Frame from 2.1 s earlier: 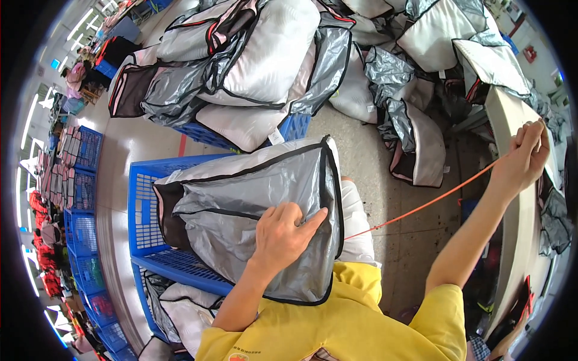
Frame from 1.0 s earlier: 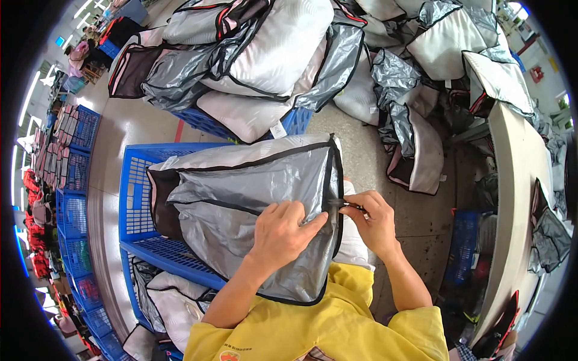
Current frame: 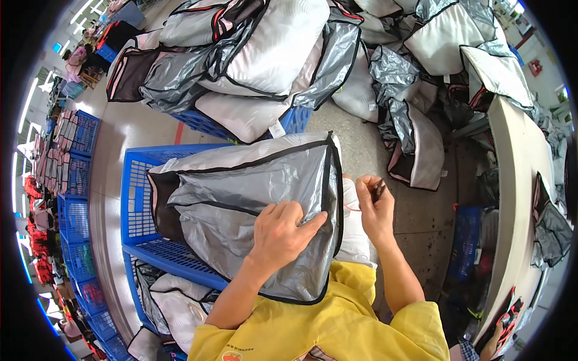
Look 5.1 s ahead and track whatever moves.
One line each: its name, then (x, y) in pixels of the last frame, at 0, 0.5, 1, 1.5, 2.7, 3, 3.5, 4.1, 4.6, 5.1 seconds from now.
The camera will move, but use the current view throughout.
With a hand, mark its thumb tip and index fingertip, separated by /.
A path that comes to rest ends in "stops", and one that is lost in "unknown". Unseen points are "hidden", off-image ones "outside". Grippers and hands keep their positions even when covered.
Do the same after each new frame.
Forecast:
black thread snips on an orange cord: (378, 190) (348, 201) (355, 194) (348, 194) (310, 186) (392, 210) (479, 324) (343, 169) (384, 174) (398, 187)
left hand: (312, 224)/(325, 217) (312, 224)/(325, 216) (312, 222)/(324, 216) (310, 221)/(318, 216) (264, 176)/(274, 175) (259, 175)/(270, 177) (263, 177)/(273, 178) (268, 181)/(278, 183) (272, 183)/(283, 186) (285, 190)/(293, 192)
right hand: (357, 188)/(358, 183) (338, 204)/(348, 197) (348, 195)/(356, 192) (346, 197)/(348, 193) (300, 189)/(311, 178) (374, 203)/(358, 184) (461, 360)/(429, 326) (312, 175)/(336, 166) (370, 161)/(362, 168) (388, 176)/(388, 172)

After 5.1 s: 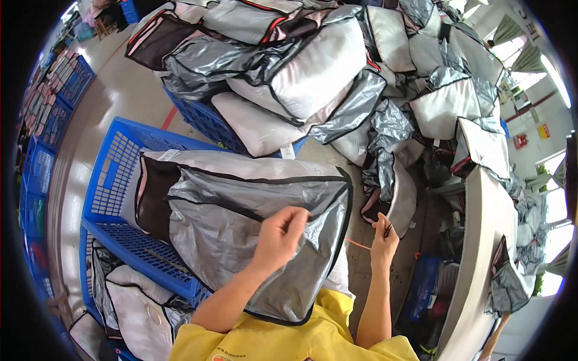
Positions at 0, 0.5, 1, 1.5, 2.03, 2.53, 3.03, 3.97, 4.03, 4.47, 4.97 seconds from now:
silver-lined inside-out bag with black trim: (253, 230) (242, 222) (250, 209) (249, 211) (249, 203) (252, 216) (253, 227) (531, 247) (542, 252) (531, 291) hidden
black thread snips on an orange cord: (387, 230) (361, 194) (370, 196) (374, 199) (371, 196) (362, 201) (324, 209) (501, 267) (508, 269) (543, 277) (306, 241)
left hand: (305, 216)/(309, 219) (333, 252)/(329, 243) (188, 217)/(166, 206) (249, 227)/(237, 200) (248, 221)/(236, 199) (204, 184)/(205, 174) (164, 194)/(158, 183) (227, 183)/(222, 178) (229, 187)/(225, 182) (235, 203)/(234, 207) (302, 253)/(307, 254)
right hand: (381, 219)/(380, 216) (346, 188)/(351, 182) (358, 187)/(355, 192) (365, 194)/(362, 195) (362, 192)/(359, 193) (353, 196)/(350, 196) (309, 206)/(311, 197) unknown

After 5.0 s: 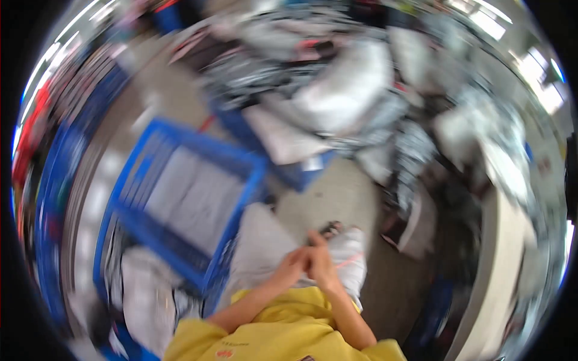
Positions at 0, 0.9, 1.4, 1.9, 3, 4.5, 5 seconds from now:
black thread snips on an orange cord: (312, 242) (303, 249) (358, 258) (346, 260) hidden (309, 240) (313, 246)
white and silver inside-out bag with black trim: (330, 68) (330, 68) (330, 68) (308, 70) (261, 187) (242, 221) (240, 230)
left hand: (308, 253)/(313, 256) (302, 262)/(302, 257) (270, 124)/(269, 131) (291, 56)/(272, 58) (170, 244)/(166, 235) (160, 197)/(151, 198) (168, 196)/(162, 180)
right hand: (314, 247)/(307, 233) (301, 252)/(296, 247) (355, 248)/(349, 247) (341, 253)/(341, 251) (359, 211)/(352, 204) (297, 236)/(299, 241) (299, 243)/(305, 245)

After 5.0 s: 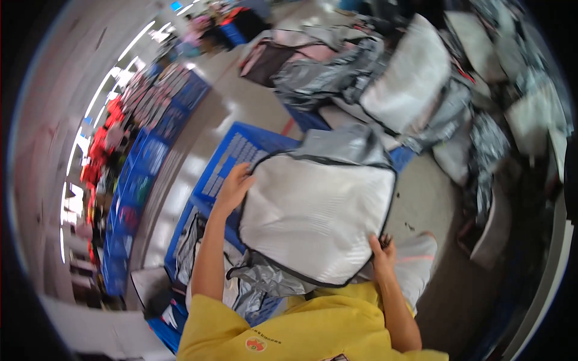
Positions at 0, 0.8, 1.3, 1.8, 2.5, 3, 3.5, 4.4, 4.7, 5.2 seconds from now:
black thread snips on an orange cord: (385, 242) (386, 244) (391, 247) (392, 247) (398, 242) (390, 223) (388, 235) hidden hidden hidden
white and silver inside-out bag with black trim: (316, 217) (312, 212) (319, 213) (323, 211) (327, 212) (353, 221) (361, 233) (346, 230) (330, 224) (325, 222)
left hand: (252, 179)/(247, 166) (290, 149)/(286, 162) (292, 157)/(290, 163) (297, 154)/(290, 164) (320, 157)/(317, 155) (367, 213)/(362, 212) (363, 221)/(357, 222) (331, 186)/(333, 186) (301, 250)/(270, 222) (310, 282)/(313, 283)
right hand: (371, 237)/(378, 241) (374, 241)/(376, 241) (380, 244)/(380, 243) (382, 242)/(381, 242) (389, 235)/(391, 239) (381, 217)/(382, 212) (378, 225)/(378, 236) (376, 224)/(376, 231) (385, 211)/(384, 224) (396, 176)/(399, 183)

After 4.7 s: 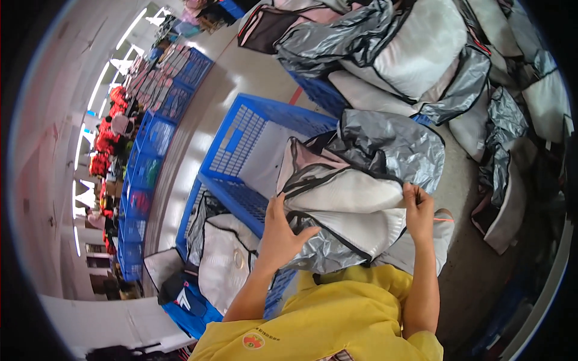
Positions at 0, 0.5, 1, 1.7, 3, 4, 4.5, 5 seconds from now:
black thread snips on an orange cord: hidden hidden (429, 165) (347, 195) (346, 195) (367, 182) (380, 192) (443, 259)
white and silver inside-out bag with black trim: (348, 199) (342, 196) (351, 186) (349, 185) (349, 186) (338, 190) (351, 187) (359, 188)
left hand: (316, 226)/(283, 196) (325, 262)/(328, 263) (325, 171)/(323, 166) (334, 183)/(334, 185) (336, 186)/(337, 192) (345, 201)/(344, 200) (348, 217)/(345, 217) (338, 213)/(335, 215)
right hand: (406, 185)/(405, 200) (418, 148)/(420, 156) (420, 156)/(421, 160) (351, 205)/(356, 194) (350, 203)/(355, 195) (354, 180)/(361, 178) (366, 193)/(366, 191) (467, 259)/(440, 192)

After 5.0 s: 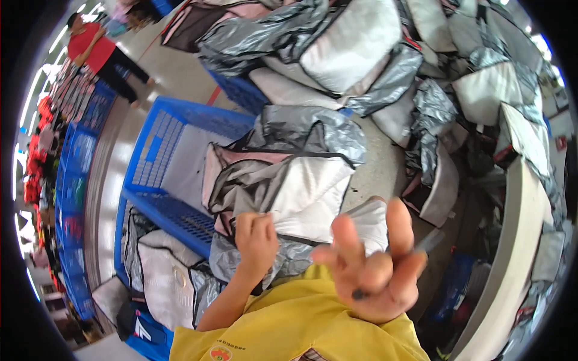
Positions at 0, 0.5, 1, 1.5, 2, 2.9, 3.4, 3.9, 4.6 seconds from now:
black thread snips on an orange cord: (402, 262) (455, 340) (315, 242) (308, 256) (306, 257) (290, 257) (290, 257) (291, 261) (386, 219)
white and silver inside-out bag with black trim: (289, 190) (296, 191) (281, 193) (278, 197) (281, 197) (278, 196) (279, 195) (279, 191) (271, 186)
left hand: (270, 218)/(268, 221) (264, 213)/(262, 211) (265, 244)/(254, 226) (264, 273)/(266, 272) (262, 274)/(266, 268) (226, 244)/(230, 250) (222, 233)/(234, 242) (226, 233)/(228, 245) (113, 252)/(147, 219)
right hand: (425, 255)/(389, 198) (436, 321)/(431, 284) (307, 245)/(310, 230) (310, 258)/(302, 245) (308, 259)/(302, 248) (290, 266)/(270, 258) (288, 267)/(272, 261) (286, 262)/(281, 249) (381, 211)/(357, 209)

